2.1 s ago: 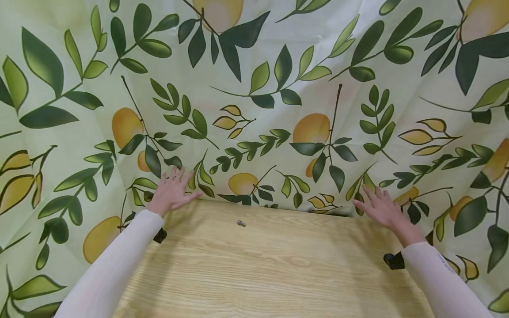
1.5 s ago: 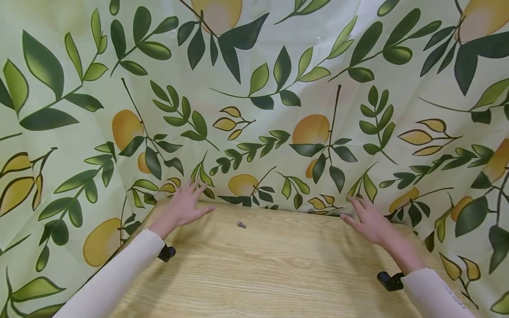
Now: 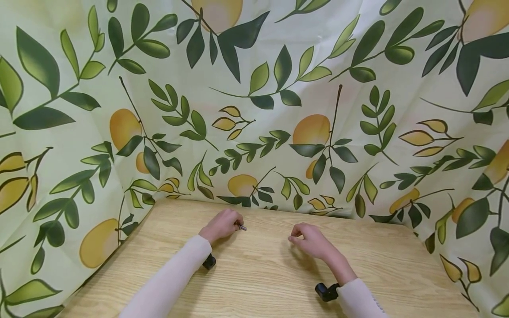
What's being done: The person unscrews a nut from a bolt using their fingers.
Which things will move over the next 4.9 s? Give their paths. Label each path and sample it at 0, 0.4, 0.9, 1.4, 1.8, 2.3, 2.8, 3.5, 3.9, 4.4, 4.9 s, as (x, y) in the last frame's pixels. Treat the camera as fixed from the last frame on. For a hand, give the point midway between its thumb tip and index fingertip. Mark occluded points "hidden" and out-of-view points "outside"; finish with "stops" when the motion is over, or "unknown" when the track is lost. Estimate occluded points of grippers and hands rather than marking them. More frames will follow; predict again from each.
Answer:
small silver bolt: (242, 228) (242, 228) (246, 226) (266, 233) (268, 236) (269, 239) (272, 237) (272, 236) (269, 237) stops
small silver nut: hidden hidden (244, 226) (263, 233) (268, 236) stops
left hand: (241, 230) (240, 231) (246, 230) (264, 237) (269, 240) stops
right hand: (294, 242) (292, 241) (289, 235) (278, 231) (273, 240) stops

